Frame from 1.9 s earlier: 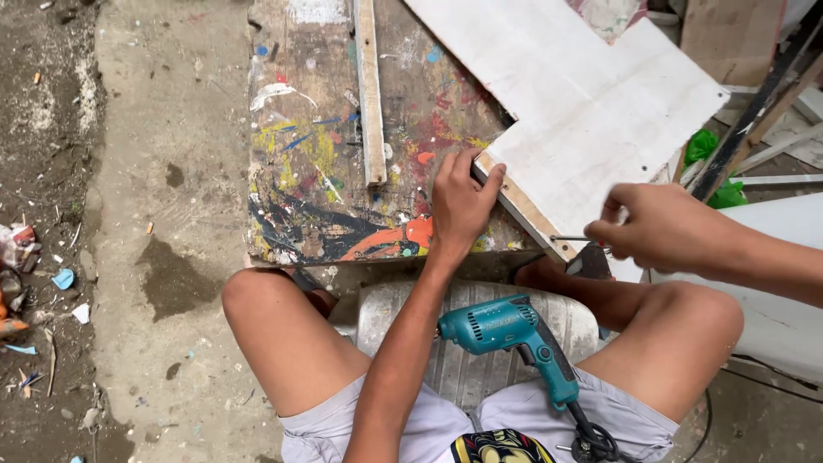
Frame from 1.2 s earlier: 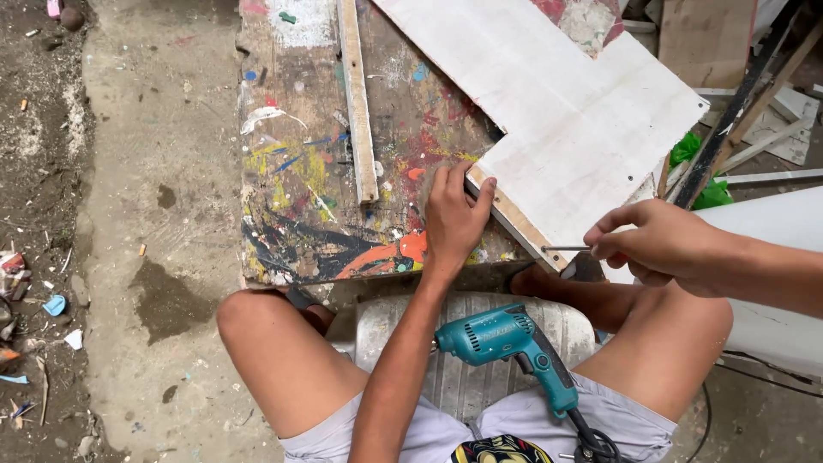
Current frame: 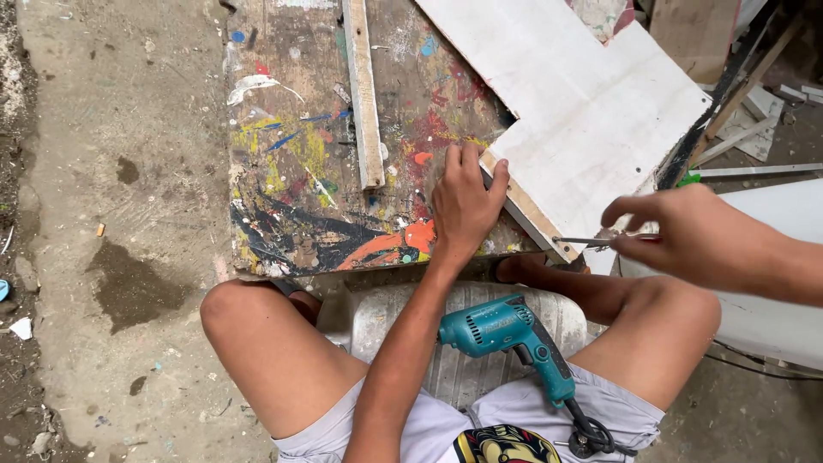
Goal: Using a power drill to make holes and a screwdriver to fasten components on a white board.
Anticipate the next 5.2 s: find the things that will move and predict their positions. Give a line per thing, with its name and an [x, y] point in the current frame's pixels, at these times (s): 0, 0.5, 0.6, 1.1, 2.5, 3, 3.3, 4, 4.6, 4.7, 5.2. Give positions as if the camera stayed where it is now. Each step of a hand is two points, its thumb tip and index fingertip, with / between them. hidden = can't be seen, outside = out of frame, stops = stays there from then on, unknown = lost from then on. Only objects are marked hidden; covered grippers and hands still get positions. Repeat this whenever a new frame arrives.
red-handled screwdriver: [615, 242] [603, 246] [601, 247] [607, 242] [601, 245] [602, 251] [597, 247] [596, 246] [593, 253] [586, 251] [597, 249]
white notched board with wooden edge: [563, 93] [560, 96] [560, 95] [571, 97] [570, 99] [568, 95] [571, 95] [573, 96] [572, 99] [572, 100] [580, 103]
right hand: [613, 243]/[605, 242] [630, 254]/[607, 257] [652, 260]/[607, 264] [615, 225]/[613, 235] [645, 256]/[598, 249] [655, 267]/[587, 258] [606, 244]/[596, 254] [629, 247]/[601, 252] [630, 274]/[589, 268] [628, 266]/[583, 264] [588, 241]/[597, 255]

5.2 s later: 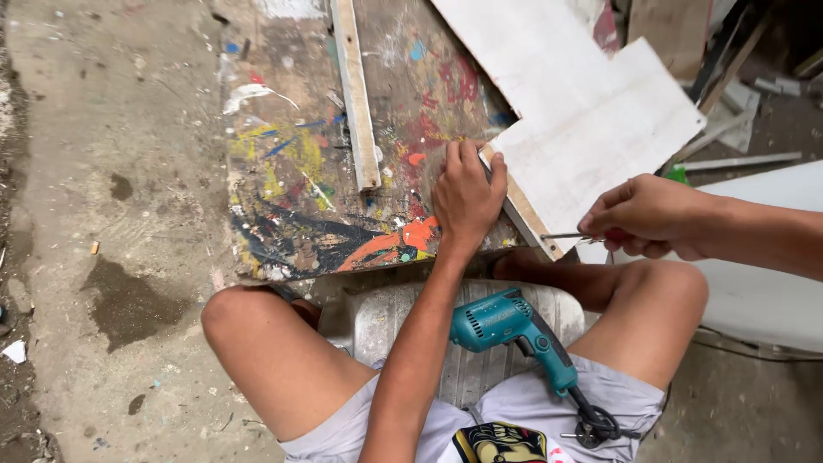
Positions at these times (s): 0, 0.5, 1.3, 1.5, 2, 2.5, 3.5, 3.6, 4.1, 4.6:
red-handled screwdriver: [592, 235] [570, 234] [576, 239] [577, 218] [668, 196] [588, 246] [339, 181] [333, 181] [346, 189] [346, 189]
teal power drill: [504, 323] [504, 323] [504, 323] [504, 323] [504, 323] [504, 323] [499, 321] [500, 321] [609, 320] [629, 165]
white notched board with wooden edge: [566, 98] [561, 82] [574, 102] [576, 98] [570, 91] [524, 79] [524, 79] [524, 79] [524, 79] [527, 99]
left hand: [497, 155]/[481, 152] [501, 166]/[480, 152] [498, 160]/[487, 143] [484, 155]/[487, 146] [491, 160]/[487, 151] [462, 190]/[454, 176] [393, 205]/[379, 183] [406, 204]/[396, 185] [453, 180]/[455, 164] [463, 203]/[463, 189]
right hand: [582, 228]/[593, 240] [610, 248]/[595, 240] [595, 243]/[578, 247] [614, 243]/[590, 232] [651, 211]/[646, 197] [590, 249]/[594, 229] [523, 335]/[507, 337] [523, 339]/[508, 340] [639, 365]/[645, 371] [655, 207]/[635, 200]

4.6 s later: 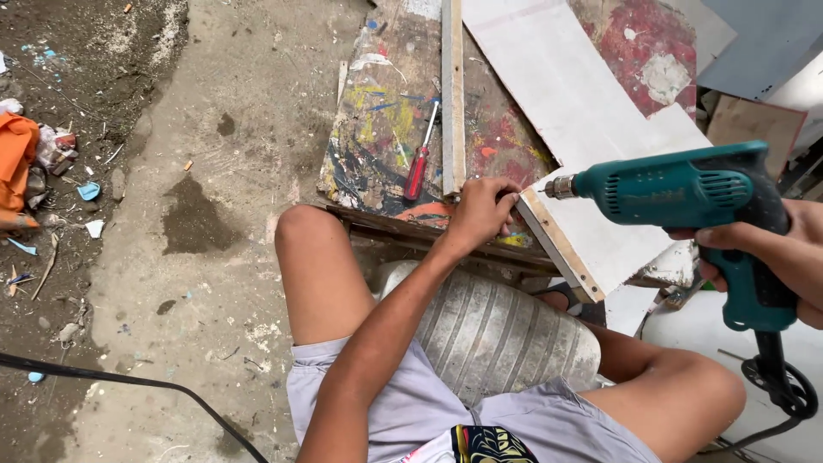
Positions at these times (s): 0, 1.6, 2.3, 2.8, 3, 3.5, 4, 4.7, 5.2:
teal power drill: [682, 190] [649, 160] [645, 162] [643, 165] [644, 165] [645, 164] [641, 164] [643, 164] [634, 163]
right hand: [696, 233]/[679, 229] [670, 199]/[674, 159] [663, 196]/[661, 153] [659, 197]/[659, 161] [661, 198]/[659, 164] [661, 197]/[660, 182] [655, 196]/[658, 193] [662, 199]/[664, 203] unknown

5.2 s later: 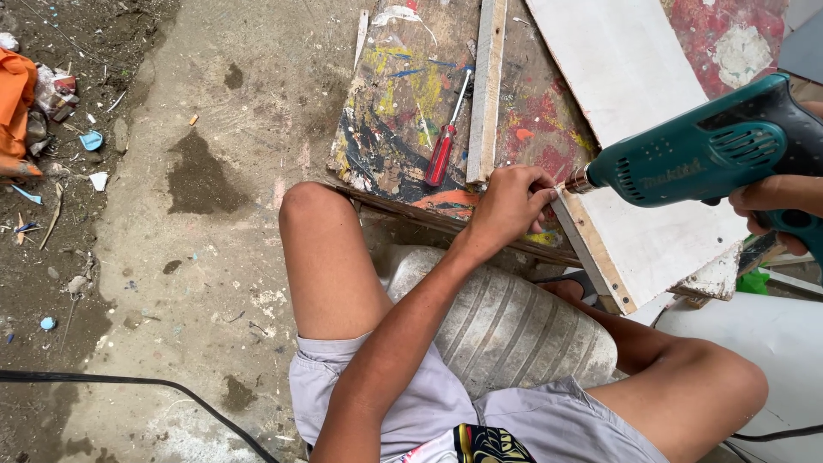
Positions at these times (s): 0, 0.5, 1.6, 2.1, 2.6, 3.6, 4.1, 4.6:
teal power drill: [699, 159] [690, 159] hidden hidden [701, 160] [726, 173] [717, 174] [739, 179]
white notched board with wooden edge: [640, 108] [639, 107] [641, 107] [645, 107] [641, 109] [649, 95] [644, 106] [650, 123]
left hand: [552, 193]/[554, 189] [555, 190]/[555, 197] [547, 190]/[554, 186] [550, 191]/[557, 187] [551, 186]/[556, 192] [564, 213]/[555, 190] [582, 223]/[552, 187] [579, 226]/[551, 189]

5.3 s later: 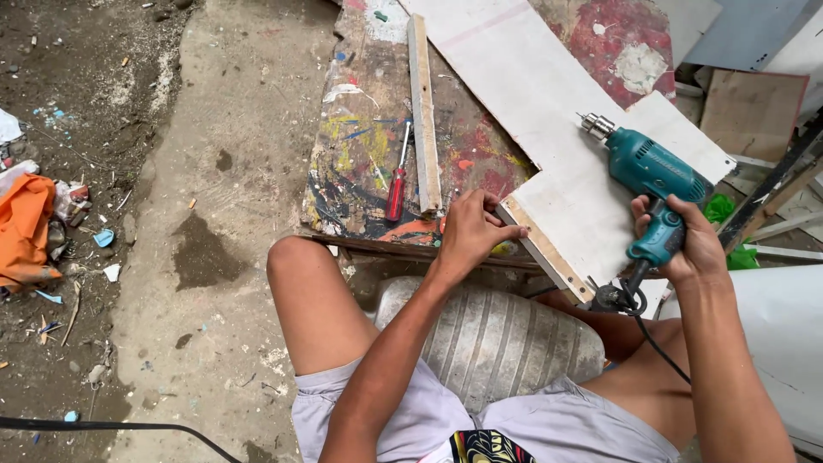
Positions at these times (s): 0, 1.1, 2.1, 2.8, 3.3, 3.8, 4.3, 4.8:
red-handled screwdriver: [400, 174] [400, 174] [400, 174] [400, 174] [416, 183] [419, 179] [441, 166] [487, 157]
left hand: [528, 232]/[495, 205] [405, 144]/[408, 132] [390, 148]/[393, 142] [497, 185]/[500, 190] [408, 187]/[434, 174] [421, 200]/[435, 187] [459, 170]/[454, 155] [509, 164]/[510, 138]
right hand: [669, 198]/[650, 194] [541, 356]/[537, 365] [510, 214]/[506, 210] [511, 197]/[507, 185] [519, 199]/[513, 193] [517, 202]/[513, 200] [502, 192]/[517, 206] [509, 194]/[518, 214]

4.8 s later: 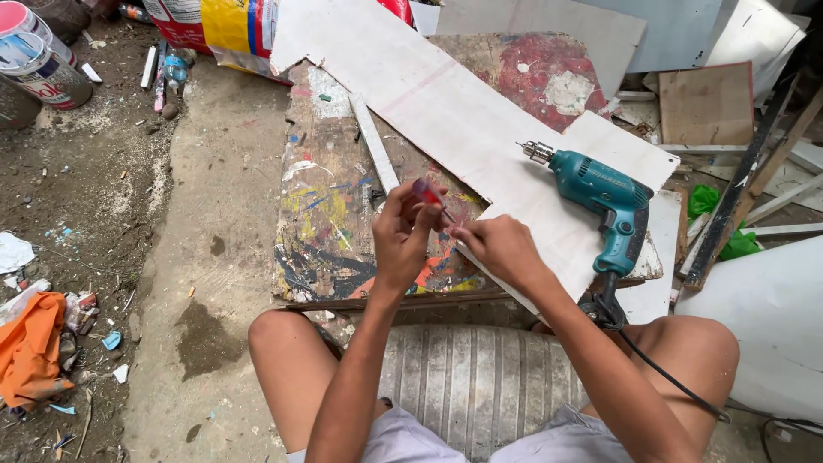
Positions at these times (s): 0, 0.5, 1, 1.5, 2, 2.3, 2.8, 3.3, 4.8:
red-handled screwdriver: [431, 201] [507, 203] [506, 213] [506, 217] [497, 210] [502, 190] [497, 200] [502, 205] [500, 217]
left hand: [435, 207]/[432, 183] [488, 216]/[490, 193] [466, 241]/[468, 233] [473, 240]/[474, 230] [467, 242]/[470, 233] [483, 235]/[476, 233] [486, 234]/[480, 213] [509, 231]/[497, 186] [504, 225]/[499, 208]
right hand: [459, 230]/[474, 247] [507, 208]/[504, 191] [515, 206]/[511, 198] [489, 216]/[508, 194] [498, 219]/[506, 199] [491, 187]/[520, 174] [492, 185]/[505, 173] [487, 190]/[530, 204] [495, 221]/[517, 209]

